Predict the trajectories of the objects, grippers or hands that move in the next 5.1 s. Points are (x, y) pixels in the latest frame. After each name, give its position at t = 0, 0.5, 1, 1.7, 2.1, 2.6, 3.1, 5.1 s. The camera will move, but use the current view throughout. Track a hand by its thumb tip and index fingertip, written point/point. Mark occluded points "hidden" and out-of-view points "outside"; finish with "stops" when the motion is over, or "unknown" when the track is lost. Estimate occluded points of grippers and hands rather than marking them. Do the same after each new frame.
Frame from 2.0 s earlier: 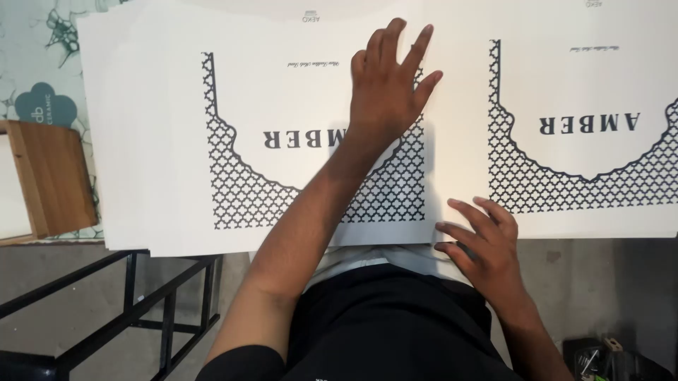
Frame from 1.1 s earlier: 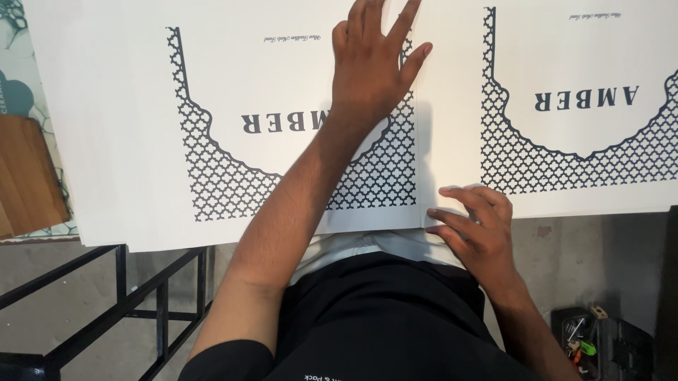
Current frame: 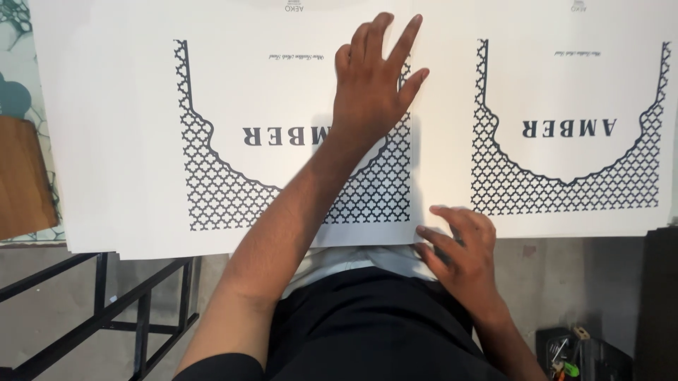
white AMBER printed sheet: (270, 114) (270, 121) (268, 122) (269, 122) (267, 109) (281, 64) (297, 47) hidden
white AMBER printed sheet: (551, 114) (556, 114) (558, 111) (558, 109) (547, 102) (530, 84) (516, 90) (528, 89)
left hand: (424, 72)/(415, 18) (422, 79)/(414, 32) (399, 66)/(405, 29) (402, 62)/(386, 17) (412, 74)/(390, 18) (421, 59)/outside (429, 63)/outside unknown
right hand: (419, 248)/(422, 230) (419, 255)/(423, 235) (419, 253)/(422, 230) (419, 251)/(420, 230) (414, 249)/(419, 224) (407, 237)/(412, 218) (405, 236)/(409, 220) (410, 226)/(416, 211)

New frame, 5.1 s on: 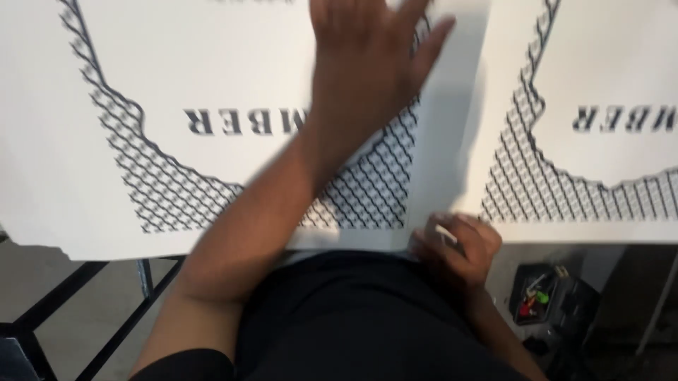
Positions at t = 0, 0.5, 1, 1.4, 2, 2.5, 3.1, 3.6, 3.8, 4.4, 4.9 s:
white AMBER printed sheet: hidden hidden (226, 101) (203, 88) (212, 173) (212, 173) (212, 173) (212, 173) hidden hidden hidden
white AMBER printed sheet: (577, 101) (612, 126) (613, 139) (620, 137) (613, 184) stops
white AMBER printed sheet: hidden hidden hidden hidden hidden hidden hidden hidden (145, 141) (210, 169) (211, 174)
right hand: (408, 253)/(416, 238) (408, 244)/(422, 230) (406, 244)/(418, 234) (407, 245)/(412, 227) (407, 234)/(406, 219) (382, 177)/(389, 146) (377, 173)/(384, 144) (380, 171)/(385, 149) (379, 180)/(397, 146) (406, 173)/(417, 151) (376, 195)/(392, 161)

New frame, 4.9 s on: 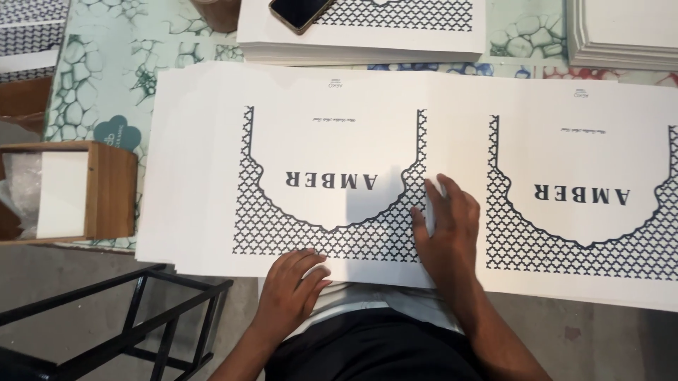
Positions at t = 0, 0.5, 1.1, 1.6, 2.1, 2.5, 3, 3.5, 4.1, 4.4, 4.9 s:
white AMBER printed sheet: (309, 175) (311, 170) (310, 174) (301, 176) (316, 169) (314, 166) (312, 164) (316, 163) (319, 159) (319, 154) (314, 151)
white AMBER printed sheet: hidden (655, 29) (655, 29) (674, 123) (599, 175) (577, 174) (550, 185) (542, 190) (533, 177) (538, 166) (527, 159)
left hand: (329, 282)/(325, 272) (354, 262)/(346, 241) (431, 137)/(433, 115) (433, 137)/(425, 102) (431, 134)/(427, 106) (438, 139)/(436, 106) (439, 138)/(439, 105) (442, 131)/(442, 97) (442, 126)/(442, 91) (443, 126)/(438, 87) (439, 137)/(439, 96)
right hand: (414, 212)/(427, 185) (413, 210)/(427, 181) (614, 109)/(667, 71) outside (536, 273)/(540, 259) (533, 272)/(535, 259) (541, 312)/(521, 329) (431, 287)/(433, 263) (431, 279)/(436, 256) (430, 281)/(434, 259) (420, 299)/(427, 281)

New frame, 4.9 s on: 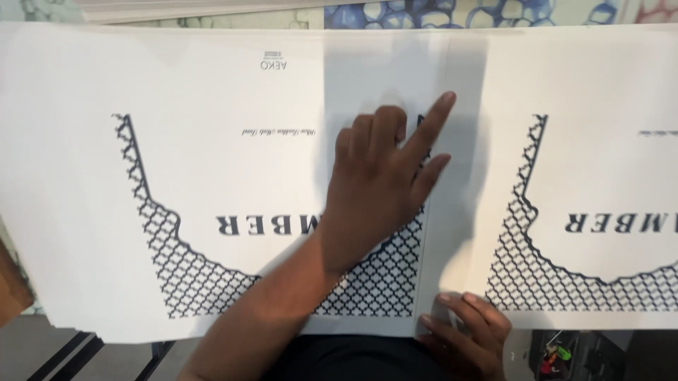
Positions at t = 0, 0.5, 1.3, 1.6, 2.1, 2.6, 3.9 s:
white AMBER printed sheet: (254, 190) (259, 182) (259, 177) (257, 189) (248, 201) (316, 243) (256, 209)
white AMBER printed sheet: (583, 190) (577, 196) (579, 191) (583, 196) (617, 221) (622, 257) (650, 230)
left hand: (443, 159)/(442, 100) (442, 166)/(444, 104) (442, 155)/(444, 100) (439, 151)/(442, 93) (432, 186)/(412, 115) (417, 317)/(396, 262) (311, 245)/(263, 202)
right hand: (419, 338)/(427, 320) (413, 333)/(421, 331) (416, 332)/(422, 325) (418, 341)/(423, 322) (424, 330)/(428, 308) (435, 319)/(435, 304) (409, 155)/(446, 98)

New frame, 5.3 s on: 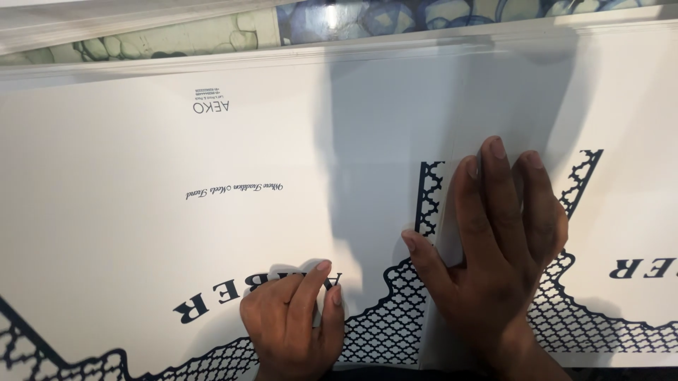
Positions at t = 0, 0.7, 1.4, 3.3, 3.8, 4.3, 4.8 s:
white AMBER printed sheet: (222, 254) (222, 267) (241, 277) (222, 305) (214, 312) (241, 308) (241, 308)
white AMBER printed sheet: (604, 217) (604, 226) (676, 313) hidden outside stops
left hand: (333, 287)/(321, 266) (333, 298)/(320, 274) (391, 279)/(374, 258) (360, 309)/(343, 285) (321, 310)/(267, 282) (59, 312)/(1, 323) (283, 17)/outside
right hand: (411, 230)/(470, 167) (404, 230)/(456, 168) (451, 308)/(492, 270) unknown

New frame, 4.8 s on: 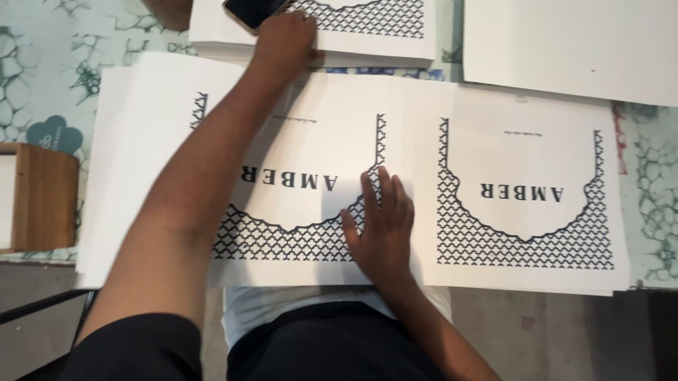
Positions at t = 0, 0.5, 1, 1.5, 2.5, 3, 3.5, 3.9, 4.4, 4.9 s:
white AMBER printed sheet: (339, 21) outside (425, 10) (249, 179) (254, 172) (242, 169) (251, 174) (254, 179) (252, 179) (252, 174)
white AMBER printed sheet: (577, 42) (577, 42) (577, 42) (577, 42) (577, 42) outside (570, 136) (491, 196) (474, 194) (472, 189)
left hand: (319, 56)/(305, 34) (296, 13)/(297, 10) (232, 50)/(244, 25) (251, 289)/(257, 248) (379, 153)/(383, 132) (372, 139)/(377, 123) (375, 145)/(376, 114) (369, 140)/(370, 118) (378, 146)/(376, 119) (376, 144)/(375, 114)
right hand: (344, 214)/(366, 177) (342, 207)/(364, 173) (337, 208)/(359, 175) (405, 204)/(386, 189) (363, 223)/(375, 186) (573, 73)/(587, 39) (598, 254)/(592, 245) (505, 286)/(508, 274) (499, 287)/(502, 272) (452, 296)/(438, 291)

